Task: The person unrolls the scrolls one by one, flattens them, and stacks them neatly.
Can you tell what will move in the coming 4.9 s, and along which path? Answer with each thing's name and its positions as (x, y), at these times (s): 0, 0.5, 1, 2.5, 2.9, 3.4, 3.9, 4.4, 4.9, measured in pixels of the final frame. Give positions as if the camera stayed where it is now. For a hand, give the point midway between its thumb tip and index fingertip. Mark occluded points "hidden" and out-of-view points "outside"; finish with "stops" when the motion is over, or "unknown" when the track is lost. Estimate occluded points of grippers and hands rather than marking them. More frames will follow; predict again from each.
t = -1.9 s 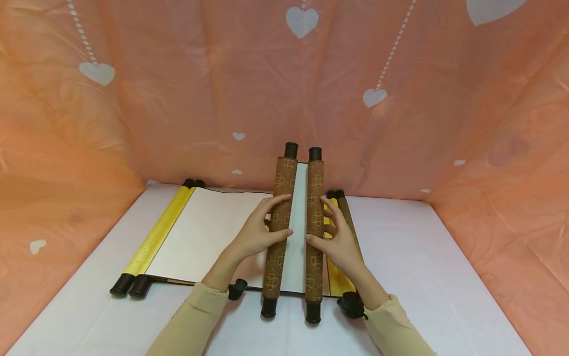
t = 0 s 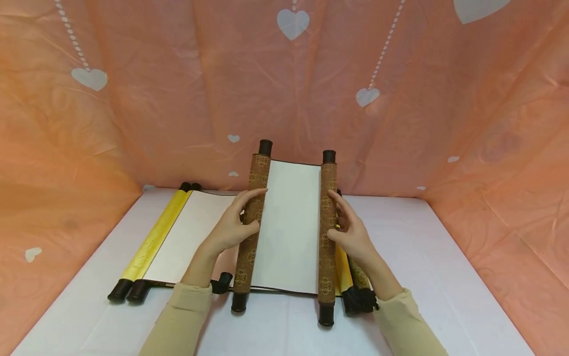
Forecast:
left hand: (259, 206) (262, 207) (250, 203) (233, 204) (237, 204) (235, 204) (234, 206) (237, 206) (232, 206)
right hand: (324, 211) (319, 211) (328, 208) (335, 208) (330, 209) (333, 208) (331, 212) (329, 212) (337, 208)

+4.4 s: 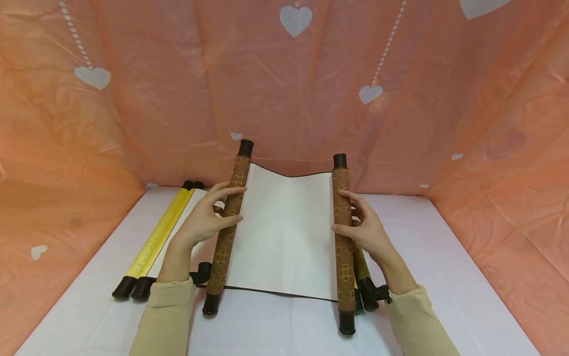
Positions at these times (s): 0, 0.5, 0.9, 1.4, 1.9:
left hand: (240, 205) (235, 204) (231, 202) (224, 202) (209, 201)
right hand: (333, 210) (340, 206) (341, 207) (344, 207) (353, 210)

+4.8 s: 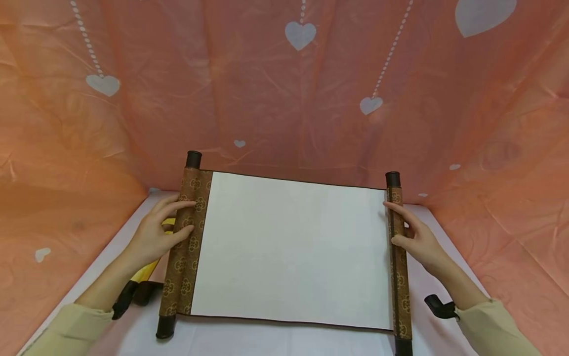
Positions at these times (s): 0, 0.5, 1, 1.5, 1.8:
left hand: (190, 216) (184, 215) (179, 215) (174, 214) (174, 218)

